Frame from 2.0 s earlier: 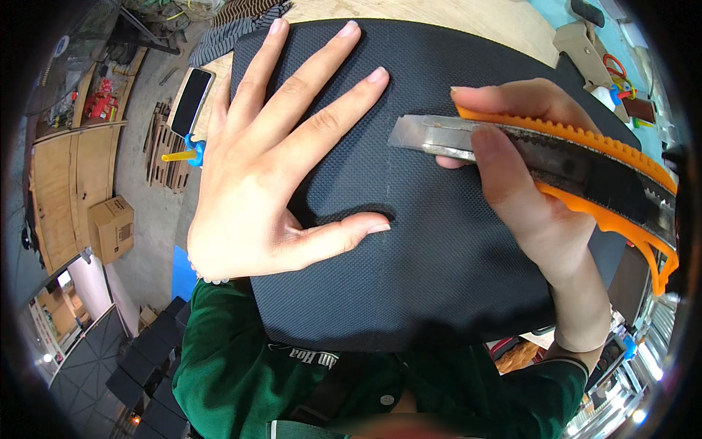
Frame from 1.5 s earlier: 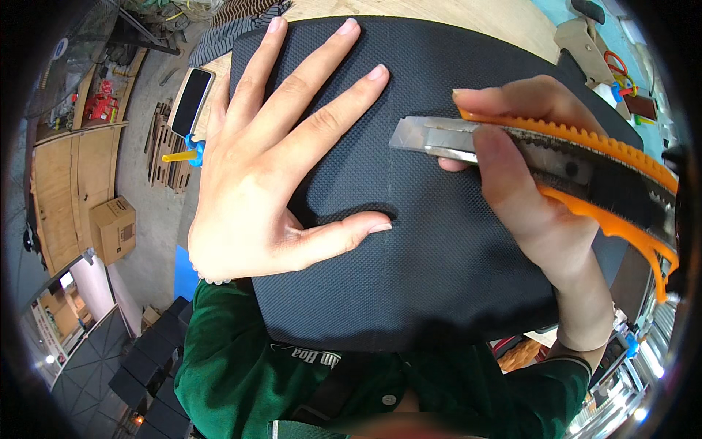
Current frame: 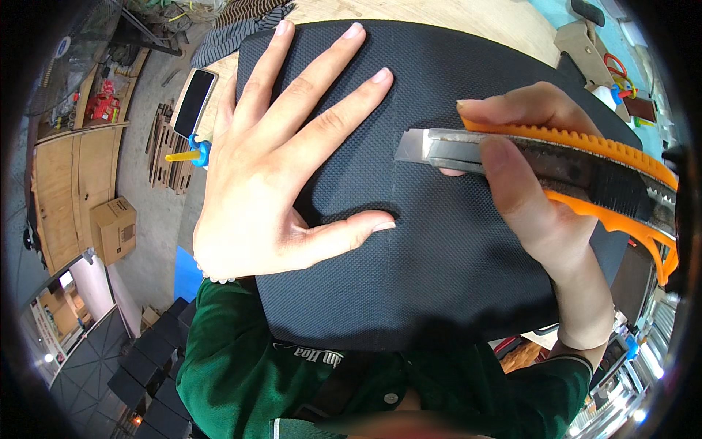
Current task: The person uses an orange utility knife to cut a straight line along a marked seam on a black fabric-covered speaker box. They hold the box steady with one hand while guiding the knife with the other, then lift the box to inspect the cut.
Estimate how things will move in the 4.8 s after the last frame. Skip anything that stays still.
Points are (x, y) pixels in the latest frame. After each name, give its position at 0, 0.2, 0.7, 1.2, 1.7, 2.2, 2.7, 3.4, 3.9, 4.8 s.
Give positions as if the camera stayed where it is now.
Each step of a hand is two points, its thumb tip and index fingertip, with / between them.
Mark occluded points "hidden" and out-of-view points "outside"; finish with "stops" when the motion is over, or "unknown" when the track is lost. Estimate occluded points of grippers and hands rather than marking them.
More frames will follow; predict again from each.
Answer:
orange utility knife: (568, 173) (564, 181) (564, 180) (564, 173) (566, 165) (570, 173) (569, 176) (567, 169) (601, 104) (487, 341)
black fabric-covered speaker box: (426, 191) (425, 191) (425, 191) (425, 191) (425, 192) (428, 195) (427, 195) (426, 193) (453, 216) (464, 217)
right hand: (470, 157)/(464, 116) (464, 165)/(462, 123) (461, 165)/(458, 119) (469, 168)/(463, 124) (471, 158)/(462, 114) (473, 168)/(463, 122) (472, 164)/(463, 120) (480, 166)/(468, 121) (552, 53)/(520, 26) (496, 292)/(520, 307)

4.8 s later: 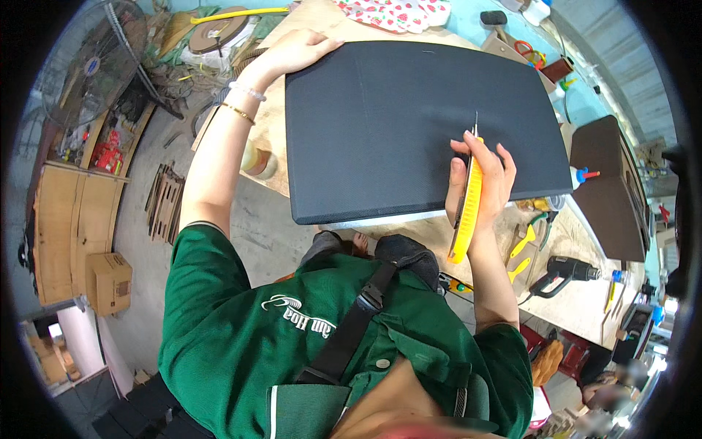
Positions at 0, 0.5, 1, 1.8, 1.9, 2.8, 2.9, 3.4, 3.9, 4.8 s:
orange utility knife: (469, 198) (504, 104) (589, 166) (560, 227) (563, 223) (562, 235) (560, 237) (557, 240) (551, 241) (551, 238)
black fabric-covered speaker box: (417, 130) (390, 117) (460, 132) (456, 136) (447, 146) (460, 153) stops
left hand: (343, 41)/(323, 53) (294, 83)/(287, 93) (447, 245)/(473, 198) (312, 29)/(280, 31) (292, 44)/(252, 59) (434, 187)/(509, 169) (435, 190)/(510, 170) (438, 195)/(515, 175) stops
right hand: (455, 158)/(463, 135) (484, 73)/(486, 55) (583, 135)/(589, 121) (558, 192)/(568, 170) (557, 190)/(567, 168) (537, 203)/(545, 202) (531, 204)/(539, 203) (526, 208)/(537, 206) stops

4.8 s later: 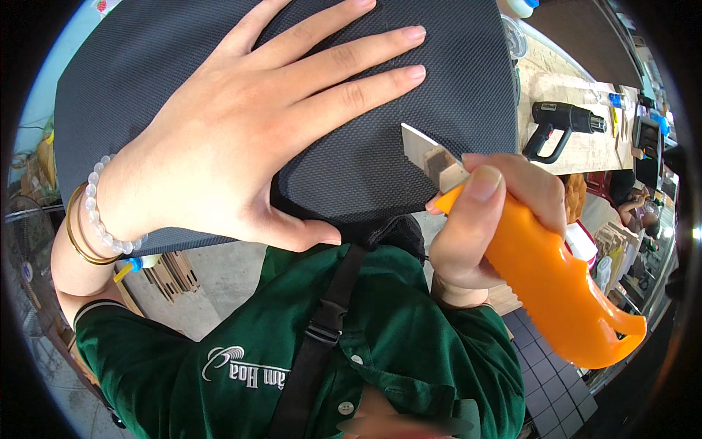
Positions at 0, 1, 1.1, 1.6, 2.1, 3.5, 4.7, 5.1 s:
orange utility knife: (529, 255) (529, 246) (534, 243) (527, 255) (528, 252) (544, 249) (545, 197) (537, 196)
black fabric-covered speaker box: (294, 112) (296, 110) (297, 112) (295, 106) (293, 109) (312, 107) (301, 93) (302, 96)
left hand: (306, 180)/(420, 81) (301, 173)/(420, 78) (299, 172)/(417, 79) (278, 163)/(390, 76) (269, 158)/(378, 80) (300, 184)/(376, 92) (301, 216)/(367, 84) (301, 223)/(368, 86)
right hand: (452, 170)/(477, 158) (457, 174)/(468, 162) (441, 168)/(457, 162) (447, 172)/(486, 165) (447, 181)/(471, 171) (541, 246)/(550, 205) (495, 167)/(525, 140) (472, 187)/(512, 141)

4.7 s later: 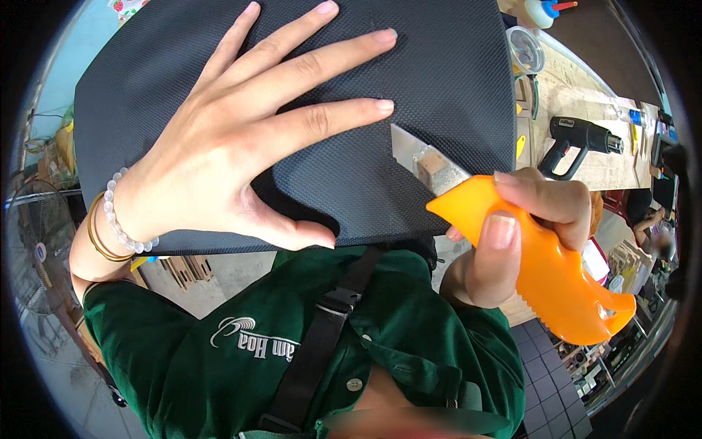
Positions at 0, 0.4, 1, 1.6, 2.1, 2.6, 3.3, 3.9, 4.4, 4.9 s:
orange utility knife: (524, 241) (516, 240) (519, 244) (529, 242) (515, 265) (512, 267) (488, 296) (512, 283) (527, 250) (527, 249)
left hand: (300, 231)/(364, 112) (300, 237)/(365, 113) (309, 247)/(359, 132) (318, 212)/(360, 113) (298, 227)/(329, 165) (298, 219)/(328, 166) (299, 225)/(331, 164) (309, 212)/(335, 157) unknown
right hand: (476, 207)/(513, 180) (451, 225)/(499, 180) (453, 202)/(491, 194) (509, 215)/(527, 183) (464, 236)/(498, 214) (461, 231)/(496, 211) (439, 243)/(473, 224) (473, 244)/(505, 210) (491, 240)/(510, 207) (502, 234)/(515, 208)

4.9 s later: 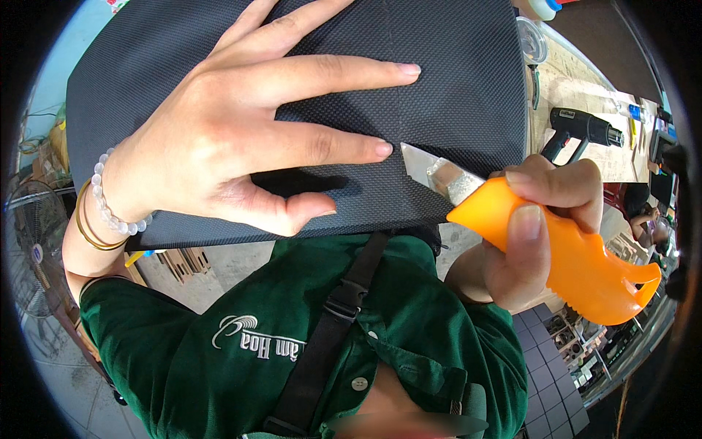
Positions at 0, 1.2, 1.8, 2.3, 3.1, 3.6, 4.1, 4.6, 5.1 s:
orange utility knife: (542, 236) (550, 226) (552, 228) (552, 226) (551, 230) (552, 223) (552, 223) (573, 213) (547, 209)
right hand: (520, 220)/(528, 195) (524, 211)/(533, 189) (524, 214)/(531, 186) (526, 218)/(533, 188) (521, 209)/(524, 183) (523, 208)/(526, 182) (516, 200)/(522, 172) (590, 214)/(595, 161) (478, 179)/(523, 122)

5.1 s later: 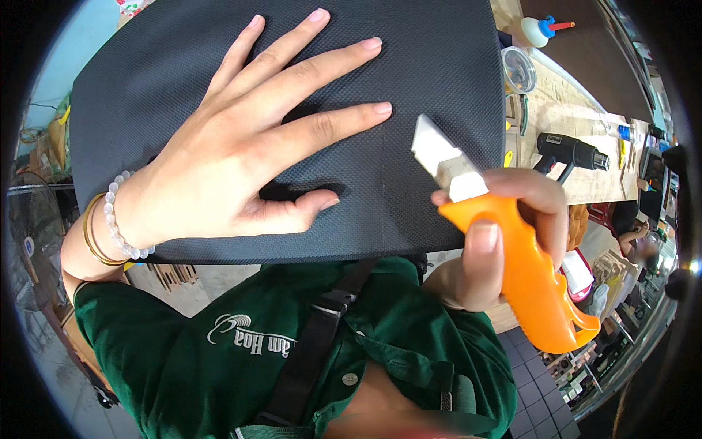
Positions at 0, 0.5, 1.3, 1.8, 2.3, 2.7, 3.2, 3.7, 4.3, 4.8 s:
orange utility knife: (511, 247) (501, 252) (506, 231) (500, 232) (542, 227) (569, 213) (571, 173) (568, 168) stops
black fabric-covered speaker box: (296, 130) (297, 135) (296, 136) (294, 136) (292, 124) (284, 98) (256, 95) stops
left hand: (284, 177)/(349, 112) (316, 193)/(356, 111) (295, 163)/(343, 80) (286, 159)/(339, 85) (300, 179)/(362, 109) (329, 97)/(382, 27) (347, 210)/(397, 130) (329, 151)/(274, 55) (398, 222)/(399, 116) (407, 126)/(378, 20)
right hand: (451, 220)/(496, 169) (434, 219)/(454, 181) (433, 191)/(448, 162) (428, 205)/(436, 163) (531, 202)/(532, 150) (571, 161)/(556, 124) (572, 124)/(552, 80) (570, 118)/(555, 87) (570, 115)/(554, 83) (565, 115)/(553, 85)

